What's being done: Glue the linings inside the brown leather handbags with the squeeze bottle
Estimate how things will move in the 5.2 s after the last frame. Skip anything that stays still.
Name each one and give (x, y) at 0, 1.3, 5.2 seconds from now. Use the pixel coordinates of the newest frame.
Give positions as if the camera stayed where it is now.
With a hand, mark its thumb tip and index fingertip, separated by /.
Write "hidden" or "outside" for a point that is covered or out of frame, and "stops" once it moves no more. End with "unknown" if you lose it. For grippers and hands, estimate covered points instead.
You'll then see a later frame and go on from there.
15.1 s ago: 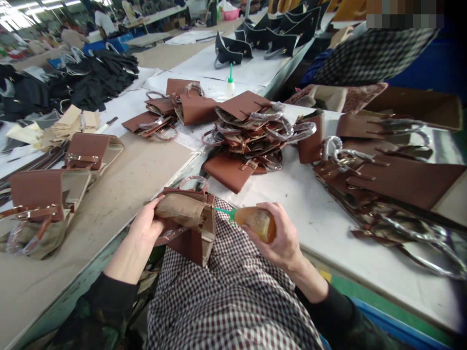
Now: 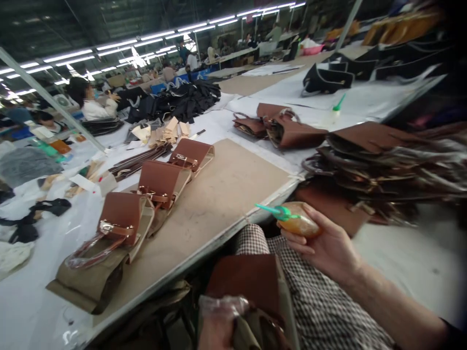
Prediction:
amber glue squeeze bottle with green nozzle: (299, 225) outside outside
brown leather handbag with khaki lining: (247, 301) outside hidden
left hand: (252, 323)/(251, 303) (391, 342)/(424, 346) unknown
right hand: (303, 208)/(294, 211) outside outside

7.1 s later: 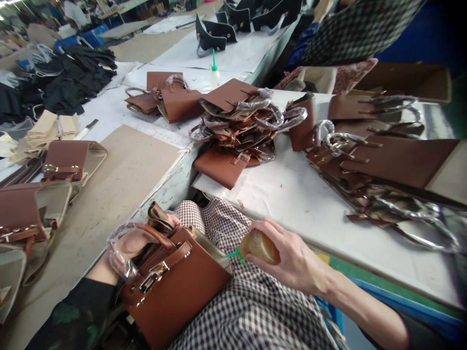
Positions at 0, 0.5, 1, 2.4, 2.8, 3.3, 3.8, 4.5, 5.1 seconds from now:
amber glue squeeze bottle with green nozzle: (259, 247) (263, 234) (254, 236) (259, 239) (267, 234) (239, 227) (245, 232) (249, 240) (248, 260)
brown leather handbag with khaki lining: hidden hidden (176, 283) (173, 290) (179, 285) (177, 290) (178, 290) (177, 293) (178, 294)
right hand: (250, 254)/(248, 234) (255, 236)/(258, 219) (244, 241)/(249, 219) (251, 242)/(252, 231) (258, 235)/(260, 225) (231, 233)/(234, 215) (238, 236)/(240, 223) (242, 238)/(245, 233) (240, 259)/(243, 255)

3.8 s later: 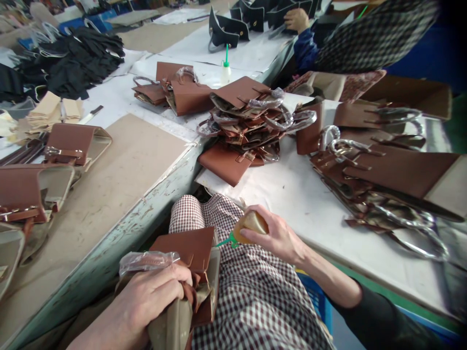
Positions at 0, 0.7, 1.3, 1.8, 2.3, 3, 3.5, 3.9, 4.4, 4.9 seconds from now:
amber glue squeeze bottle with green nozzle: (250, 227) (253, 235) (253, 253) (258, 260) (254, 239) (257, 254) (260, 242) (236, 251) (257, 238) (255, 256)
brown leather handbag with khaki lining: (184, 277) (182, 281) (183, 282) (184, 282) (184, 280) (184, 277) (148, 290) (152, 287) (156, 283) (156, 287)
left hand: (178, 291)/(186, 312) (181, 298)/(188, 317) (177, 299)/(184, 317) (174, 296)/(181, 317) (176, 298)/(184, 316) (173, 291)/(179, 308) (123, 269)/(118, 280) unknown
right hand: (243, 230)/(245, 218) (246, 233)/(249, 229) (245, 252)/(247, 249) (251, 259)/(250, 254) (247, 239)/(249, 232) (250, 252)/(250, 246) (259, 236)/(248, 226) (230, 258)/(230, 224) (259, 234)/(249, 217) (247, 265)/(249, 226)

